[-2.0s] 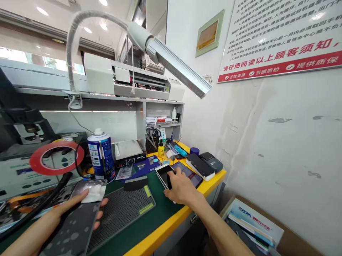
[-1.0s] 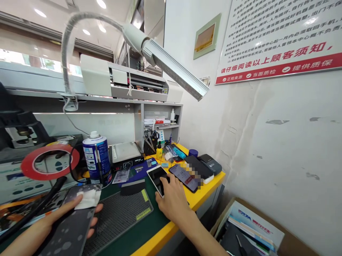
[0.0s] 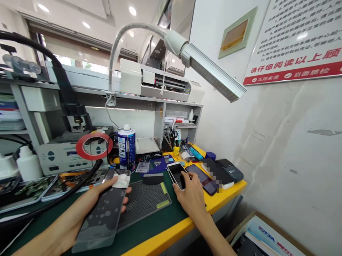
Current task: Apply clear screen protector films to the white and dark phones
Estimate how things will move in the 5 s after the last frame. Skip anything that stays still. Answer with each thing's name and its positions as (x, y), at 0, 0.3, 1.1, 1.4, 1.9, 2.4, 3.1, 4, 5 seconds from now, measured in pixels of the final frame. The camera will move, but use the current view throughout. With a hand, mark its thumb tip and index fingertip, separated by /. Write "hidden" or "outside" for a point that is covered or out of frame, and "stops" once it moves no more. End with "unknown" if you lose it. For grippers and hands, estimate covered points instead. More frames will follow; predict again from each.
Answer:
dark phone with clear protector film: (105, 211) (105, 210) (96, 208) (99, 210) (98, 197) (94, 199) (92, 199) (112, 191) (113, 186)
small white cleaning wipe: (122, 181) (120, 182) (107, 179) (111, 178) (79, 214) (76, 222) (105, 192) (118, 172) hidden
left hand: (122, 178)/(127, 186) (120, 178)/(128, 186) (100, 169)/(115, 181) (104, 172)/(117, 181) (100, 172)/(106, 182) (93, 170)/(108, 175) (93, 167)/(107, 174) (112, 170)/(127, 175) unknown
right hand: (177, 183)/(182, 172) (176, 182)/(184, 173) (110, 177)/(103, 177) (113, 176)/(109, 177) (88, 209)/(77, 213) (84, 219)/(76, 224) (106, 188)/(102, 194) (121, 167)/(117, 172) unknown

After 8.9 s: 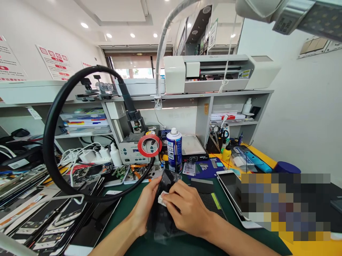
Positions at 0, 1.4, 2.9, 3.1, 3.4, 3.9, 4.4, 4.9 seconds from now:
dark phone with clear protector film: (161, 206) (173, 187) (176, 190) (176, 190) (174, 190) (176, 198) stops
small white cleaning wipe: (162, 198) (191, 210) stops
left hand: (165, 178)/(171, 184) (169, 185)/(171, 179) (172, 188)/(174, 179) (171, 187)/(173, 181) (171, 187)/(173, 179) (172, 194)/(176, 187) (173, 197)/(177, 190) (173, 198)/(177, 191)
right hand: (169, 199)/(163, 199) (177, 186)/(184, 178) (179, 181)/(189, 182) (179, 179)/(186, 182) (179, 189)/(180, 181) (180, 199)/(180, 200) (181, 200)/(179, 200) (181, 200)/(181, 203)

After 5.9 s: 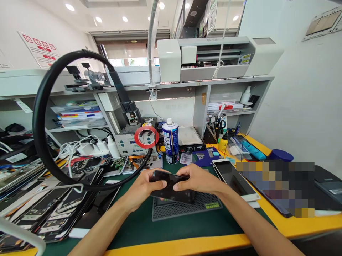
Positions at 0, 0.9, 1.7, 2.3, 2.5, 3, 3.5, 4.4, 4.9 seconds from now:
dark phone with clear protector film: (172, 186) (171, 180) (165, 181) (167, 184) stops
left hand: (169, 183)/(172, 177) (161, 174)/(166, 171) (166, 175)/(168, 170) (162, 175)/(163, 178) (161, 174)/(160, 182) (164, 174)/(164, 180) (162, 177)/(162, 181) (160, 181)/(161, 182) (162, 177)/(160, 183)
right hand: (175, 188)/(177, 187) (177, 183)/(174, 178) (164, 186)/(160, 174) (166, 187)/(161, 177) (167, 189)/(162, 180) (168, 189)/(166, 184) (169, 189)/(164, 181) (169, 187)/(164, 180) (169, 189)/(167, 184)

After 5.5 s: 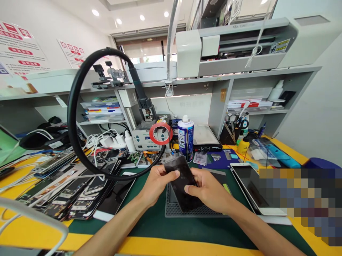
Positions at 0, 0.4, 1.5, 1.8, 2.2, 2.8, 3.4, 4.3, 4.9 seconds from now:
dark phone with clear protector film: (183, 183) (183, 184) (183, 183) (183, 184) (182, 184) (182, 185) (182, 186) (187, 188) (194, 187)
left hand: (180, 173)/(181, 176) (180, 176)/(181, 176) (179, 172)/(179, 177) (179, 172)/(180, 178) (180, 173)/(180, 177) (181, 173)/(180, 176) (178, 171)/(174, 179) (179, 171)/(184, 176) (182, 174)/(188, 166)
right hand: (184, 188)/(184, 184) (185, 187)/(183, 183) (185, 189)/(189, 185) (185, 189)/(187, 186) (185, 189)/(186, 186) (186, 190)/(187, 187) (185, 192)/(187, 188) (183, 182)/(185, 183) (185, 176)/(187, 179)

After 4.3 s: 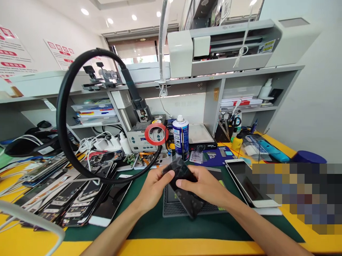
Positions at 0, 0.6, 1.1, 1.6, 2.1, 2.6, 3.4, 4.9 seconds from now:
dark phone with clear protector film: (183, 187) (190, 185) (192, 184) (192, 184) (192, 185) (191, 184) (194, 188) (187, 195)
left hand: (175, 171)/(180, 175) (178, 173)/(184, 165) (177, 174)/(184, 166) (176, 173)/(182, 164) (176, 172)/(183, 163) (178, 172)/(184, 164) (176, 175)/(182, 166) (176, 171)/(178, 173)
right hand: (179, 181)/(182, 182) (181, 175)/(183, 178) (183, 173)/(185, 181) (185, 171)/(186, 180) (185, 175)/(186, 181) (184, 172)/(186, 177) (189, 173)/(198, 183) (186, 170)/(190, 183)

